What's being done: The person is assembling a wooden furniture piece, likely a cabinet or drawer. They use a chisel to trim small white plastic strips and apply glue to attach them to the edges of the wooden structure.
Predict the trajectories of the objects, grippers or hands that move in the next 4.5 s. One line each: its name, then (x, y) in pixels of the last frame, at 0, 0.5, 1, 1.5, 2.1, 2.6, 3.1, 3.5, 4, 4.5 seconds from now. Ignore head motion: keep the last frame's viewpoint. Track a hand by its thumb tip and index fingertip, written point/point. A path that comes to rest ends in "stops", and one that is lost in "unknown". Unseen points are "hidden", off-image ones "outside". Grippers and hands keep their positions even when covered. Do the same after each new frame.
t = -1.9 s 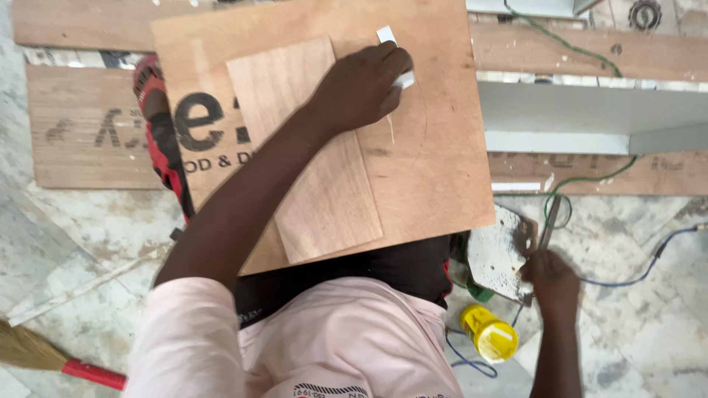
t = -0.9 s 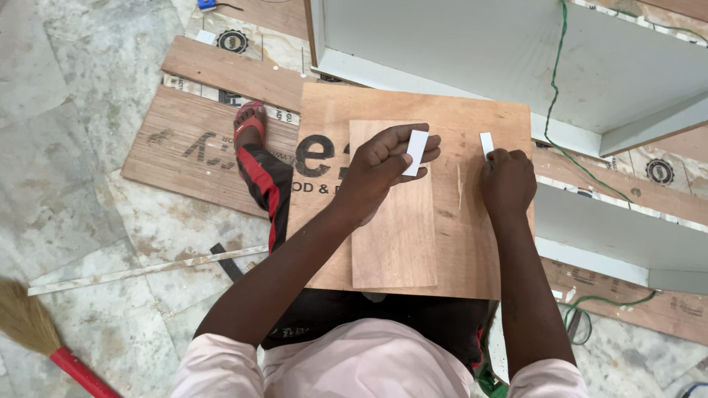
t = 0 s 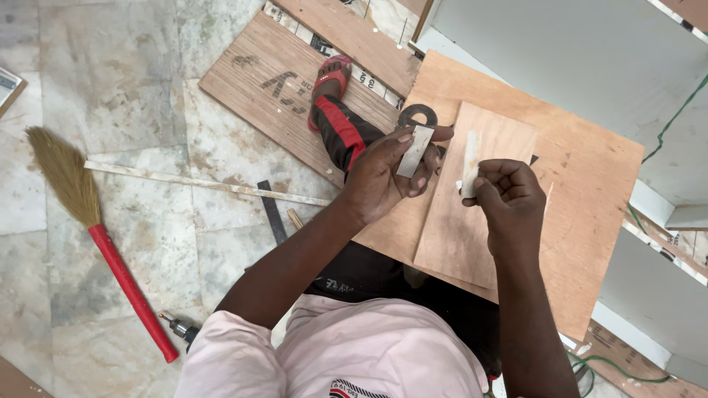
large plywood sheet with black lettering: (498, 188) (498, 188) (498, 188) (498, 188) (487, 181) (440, 185) (440, 185) (440, 185) (472, 168) (542, 220)
small rectangular plywood panel: (476, 196) (476, 196) (476, 196) (476, 196) (476, 196) (476, 196) (476, 196) (476, 196) (477, 179) (514, 202)
shorter white plastic strip: (415, 151) (389, 145) (366, 161) (419, 200) (351, 165) (443, 162) hidden hidden hidden (320, 170)
longer white plastic strip: (470, 164) (460, 151) (379, 179) (369, 171) (358, 162) hidden hidden hidden hidden (345, 191)
left hand: (407, 134)/(444, 133) (375, 130)/(409, 120) (381, 166)/(381, 163) (425, 205)/(412, 205) (368, 165)/(359, 161) (453, 169)/(442, 170) (278, 177)/(273, 181) (265, 241)/(263, 246) (236, 215)/(234, 219) (342, 174)/(341, 176)
right hand: (479, 179)/(483, 167) (468, 167)/(473, 157) (388, 190)/(391, 178) (493, 240)/(504, 224) (597, 247)/(586, 266) (534, 220)/(541, 212) (478, 238)/(478, 231) (465, 220)/(477, 218) (415, 213)/(428, 194) (451, 243)/(469, 218)

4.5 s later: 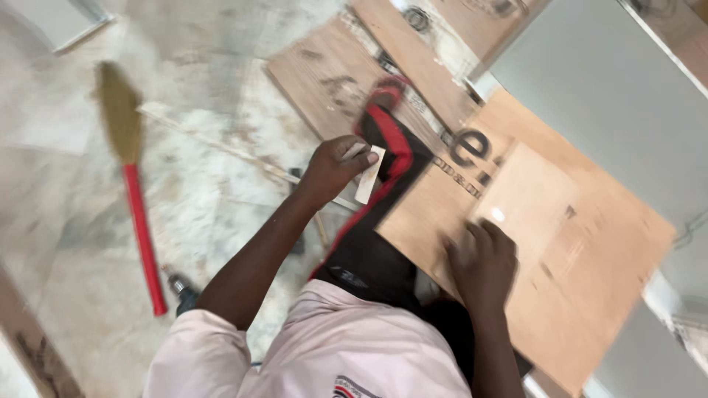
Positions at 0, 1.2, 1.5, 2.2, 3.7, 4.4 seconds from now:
large plywood sheet with black lettering: (531, 234) (560, 235) (560, 235) (521, 218) (195, 216) (245, 168)
small rectangular plywood panel: (511, 216) (530, 232) (530, 232) (504, 226) (198, 232) (257, 173)
shorter white plastic strip: (354, 150) (518, 244) (516, 240) (414, 169) (108, 295) (189, 210)
longer white plastic strip: (370, 175) (504, 276) (493, 265) (230, 193) stops
left hand: (372, 157)/(369, 161) (524, 243)/(524, 249) (520, 239)/(527, 244) (427, 176)/(418, 165) (133, 275)/(113, 268) (206, 198)/(200, 191)
right hand: (448, 243)/(470, 225) (548, 281)/(550, 278) (530, 268)/(537, 261) (603, 313)/(629, 318) (299, 167)/(304, 158) (369, 150)/(368, 144)

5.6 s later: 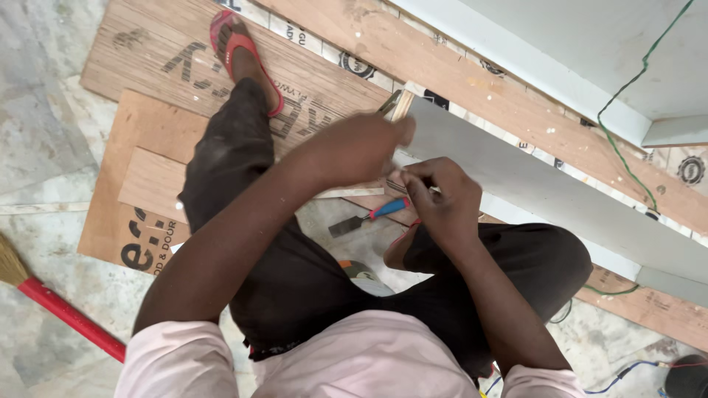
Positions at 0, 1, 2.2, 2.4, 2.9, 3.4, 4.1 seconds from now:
shorter white plastic strip: (392, 166) (406, 131) (409, 129) (407, 127) (410, 134) (421, 136) (415, 132)
left hand: (392, 164)/(397, 140) (410, 121)/(406, 104) (407, 123)/(404, 108) (405, 121)/(403, 108) (412, 125)/(420, 95) (410, 134)/(406, 134) (415, 129)/(425, 96)
right hand: (409, 175)/(414, 171) (403, 157)/(400, 168) (401, 157)/(417, 129) (401, 155)/(415, 127) (415, 153)/(420, 133) (422, 144)/(431, 128) (399, 160)/(426, 133)

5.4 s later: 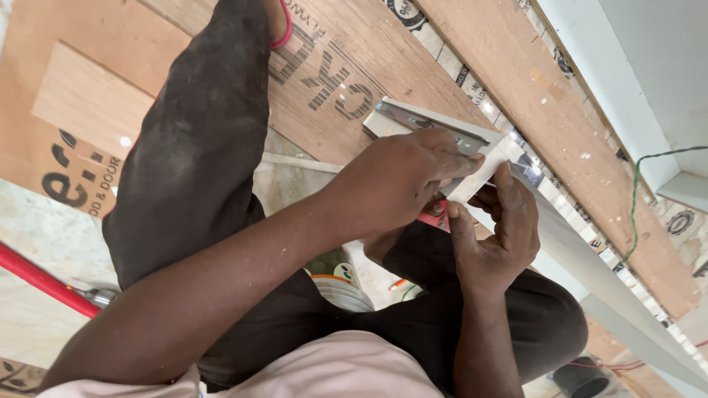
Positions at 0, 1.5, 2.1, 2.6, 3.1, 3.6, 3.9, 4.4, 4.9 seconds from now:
shorter white plastic strip: (478, 176) (484, 171) (484, 155) (478, 154) (482, 162) (484, 155) (470, 156) (460, 155) (462, 149)
left hand: (442, 181)/(479, 158) (455, 182)/(480, 158) (466, 174)/(482, 145) (468, 163)/(471, 141) (474, 168)/(464, 125) (474, 164)/(465, 127) (466, 164)/(468, 118) (449, 168)/(476, 116) (452, 157)/(462, 115)
right hand: (448, 199)/(505, 165) (451, 194)/(508, 161) (445, 186)/(501, 149) (437, 189)/(499, 149) (521, 161)/(538, 151) (481, 151)/(518, 130) (471, 157)/(514, 132) (452, 159)/(499, 142) (475, 152)/(505, 132)

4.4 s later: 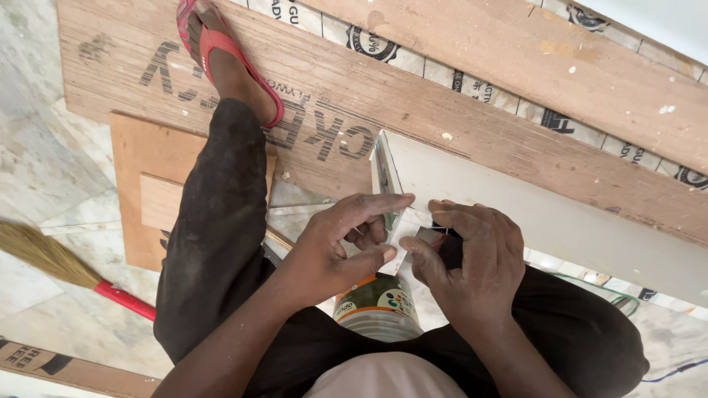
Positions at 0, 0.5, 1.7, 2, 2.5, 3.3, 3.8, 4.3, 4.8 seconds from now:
shorter white plastic strip: (400, 241) (401, 235) (390, 235) (392, 229) (394, 226) (395, 240) (397, 238) (393, 240) (395, 249)
left hand: (391, 257)/(407, 197) (392, 246)/(393, 200) (389, 235)/(397, 198) (391, 233)/(398, 197) (389, 224)/(395, 194) (390, 224)/(398, 203) (395, 228)/(399, 203) (399, 229)/(402, 184) (399, 245)/(412, 209)
right hand: (398, 244)/(441, 219) (422, 230)/(442, 208) (429, 250)/(434, 232) (404, 238)/(405, 233) (402, 238)/(407, 230) (402, 265)/(420, 262) (398, 255)/(434, 244) (392, 252)/(439, 218) (406, 261)/(433, 232)

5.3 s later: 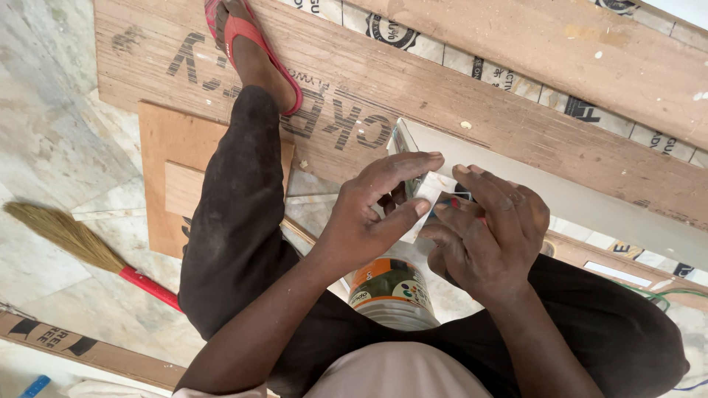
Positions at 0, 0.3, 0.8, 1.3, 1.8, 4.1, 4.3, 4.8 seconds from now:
shorter white plastic strip: (420, 208) (419, 205) (421, 198) (422, 196) (419, 197) (434, 203) (438, 193) hidden
left hand: (424, 206)/(433, 163) (425, 204)/(416, 178) (422, 201)/(412, 183) (420, 199)/(410, 181) (420, 197)/(407, 177) (442, 208)/(426, 180) (441, 198)/(421, 171) (464, 306)/(457, 303)
right hand: (413, 227)/(442, 207) (414, 220)/(450, 202) (396, 248)/(439, 200) (399, 241)/(433, 198) (399, 237)/(442, 194) (498, 220)/(506, 211) (557, 257)/(583, 256) (554, 361)/(561, 319)

